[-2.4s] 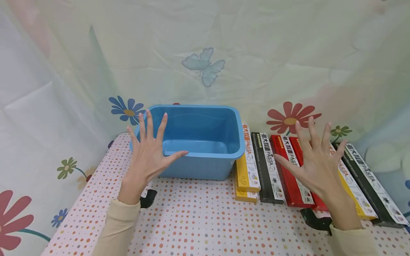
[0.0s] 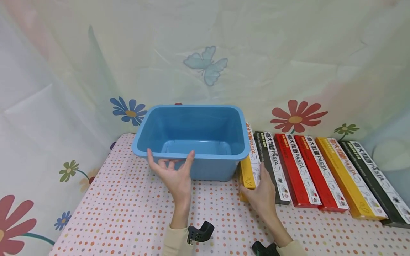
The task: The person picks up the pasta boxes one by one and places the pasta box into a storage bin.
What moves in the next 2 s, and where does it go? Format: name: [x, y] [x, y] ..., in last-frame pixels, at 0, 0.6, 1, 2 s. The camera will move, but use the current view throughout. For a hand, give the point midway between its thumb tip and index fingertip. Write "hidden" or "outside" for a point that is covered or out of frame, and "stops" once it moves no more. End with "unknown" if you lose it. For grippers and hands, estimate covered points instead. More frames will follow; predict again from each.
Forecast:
yellow pasta box: [251, 156] [265, 156] [284, 143] [198, 134]
right hand: [262, 174] [280, 176] [307, 169] [229, 136]

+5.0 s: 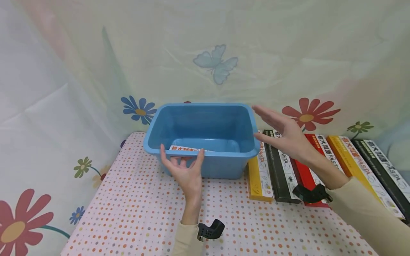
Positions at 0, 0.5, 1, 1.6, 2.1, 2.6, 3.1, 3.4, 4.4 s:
yellow pasta box: [259, 166] [259, 166] [259, 166] [259, 165] [259, 164] [263, 166] [296, 150] [292, 131] [207, 128]
right hand: [263, 121] [277, 152] [269, 175] [268, 181] [270, 182] [278, 184] [317, 172] [317, 156] [238, 125]

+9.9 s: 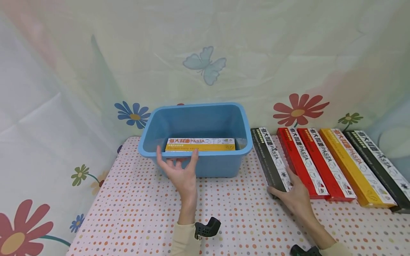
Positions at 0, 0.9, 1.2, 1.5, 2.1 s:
black pasta box: [272, 159] [282, 154] [289, 140] [266, 124] [214, 128]
right hand: [288, 177] [302, 172] [314, 160] [301, 144] [245, 130]

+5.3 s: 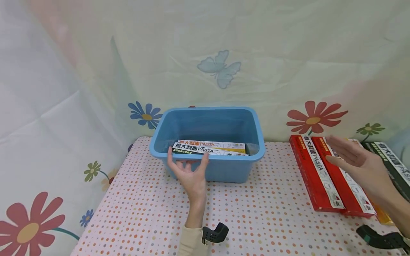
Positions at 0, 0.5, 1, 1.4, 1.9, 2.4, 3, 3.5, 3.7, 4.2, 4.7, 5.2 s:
red pasta box: [316, 172] [316, 172] [316, 172] [315, 172] [313, 172] [311, 170] [310, 169] [310, 169] [311, 170] [319, 158] [284, 129] [229, 117]
right hand: [336, 145] [339, 174] [341, 177] [341, 178] [341, 180] [328, 186] [329, 185] [329, 186] [332, 187] [343, 178] [316, 149] [260, 121]

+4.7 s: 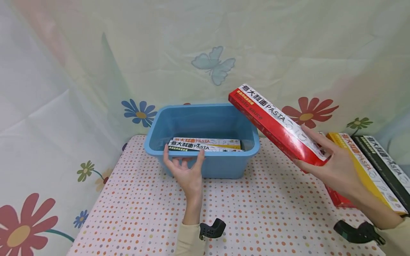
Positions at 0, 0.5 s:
red pasta box: [279, 126] [224, 114]
right hand: [309, 144] [255, 118]

